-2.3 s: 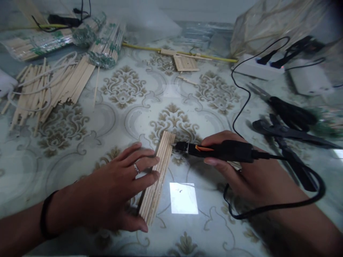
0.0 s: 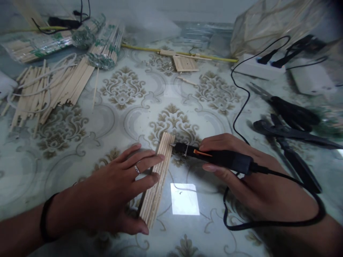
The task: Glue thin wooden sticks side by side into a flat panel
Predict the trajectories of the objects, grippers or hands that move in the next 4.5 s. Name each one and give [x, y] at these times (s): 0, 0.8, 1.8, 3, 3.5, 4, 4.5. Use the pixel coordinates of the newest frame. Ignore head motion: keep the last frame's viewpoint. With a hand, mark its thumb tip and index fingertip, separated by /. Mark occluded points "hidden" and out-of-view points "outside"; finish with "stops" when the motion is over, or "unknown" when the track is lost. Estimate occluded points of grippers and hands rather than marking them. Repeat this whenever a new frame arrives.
black hot glue gun: [217, 158] [220, 153] [220, 157] [218, 153] [216, 170] [212, 176] [217, 150]
right hand: [202, 161]/[201, 160] [207, 159]/[203, 157] [204, 159]/[204, 162] [203, 157]/[201, 159] [202, 175]/[201, 179] [198, 179]/[195, 182] [203, 155]/[200, 152]

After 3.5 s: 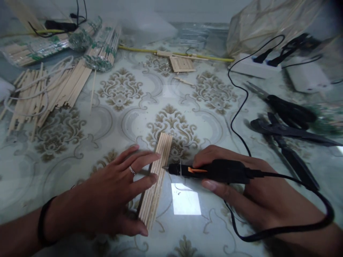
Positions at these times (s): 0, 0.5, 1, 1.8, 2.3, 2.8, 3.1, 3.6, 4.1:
black hot glue gun: [213, 171] [209, 176] [214, 150] [216, 155] [216, 177] [210, 212] [207, 214] [200, 207] [200, 209]
right hand: [199, 176]/[199, 179] [195, 179]/[193, 183] [200, 155]/[197, 152] [200, 157]/[201, 163] [199, 180]/[199, 184] [187, 215]/[195, 221] [185, 217]/[200, 228] [178, 211]/[194, 219] [181, 216]/[195, 223]

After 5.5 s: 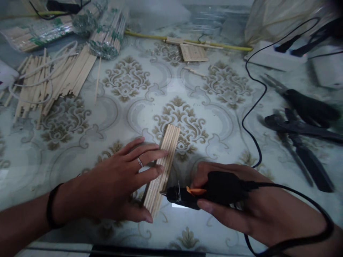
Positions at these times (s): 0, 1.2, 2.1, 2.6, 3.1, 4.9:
black hot glue gun: [212, 191] [256, 110] [242, 106] [236, 105] [230, 101] [225, 101]
panel of glued wooden sticks: [162, 171] [160, 174] [109, 163] [112, 162] stops
left hand: [155, 222]/[162, 173] [152, 225]/[166, 164] [106, 174]/[110, 152] [98, 123]/[97, 109] [94, 121]/[92, 108] [77, 105]/[84, 97]
right hand: [191, 195]/[203, 202] [248, 112]/[237, 107] unknown

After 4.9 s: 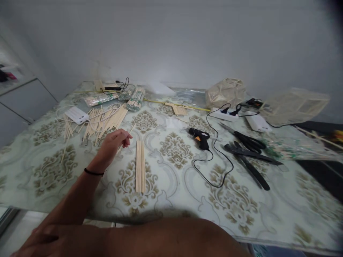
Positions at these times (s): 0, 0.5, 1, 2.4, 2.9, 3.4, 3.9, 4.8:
panel of glued wooden sticks: [140, 166] [140, 166] [140, 166] [140, 165] [147, 168] [157, 170] stops
single thin wooden stick: [131, 128] [131, 131] [128, 133] [155, 167] [160, 167] [163, 168] [162, 169] [163, 172]
left hand: [128, 133]/[128, 130] [130, 138]/[127, 134] [126, 139]/[121, 133] [144, 165]/[146, 137] [149, 169]/[152, 141] [158, 169]/[160, 144] [158, 166]/[159, 146] [159, 166]/[162, 148]

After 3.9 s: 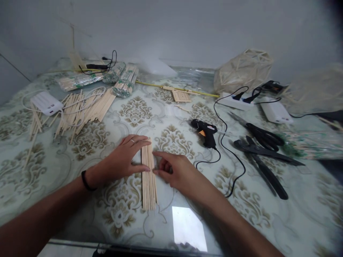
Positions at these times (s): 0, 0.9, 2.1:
right hand: [150, 170]/[149, 161] [162, 202]/[152, 170] [154, 206]/[150, 163]

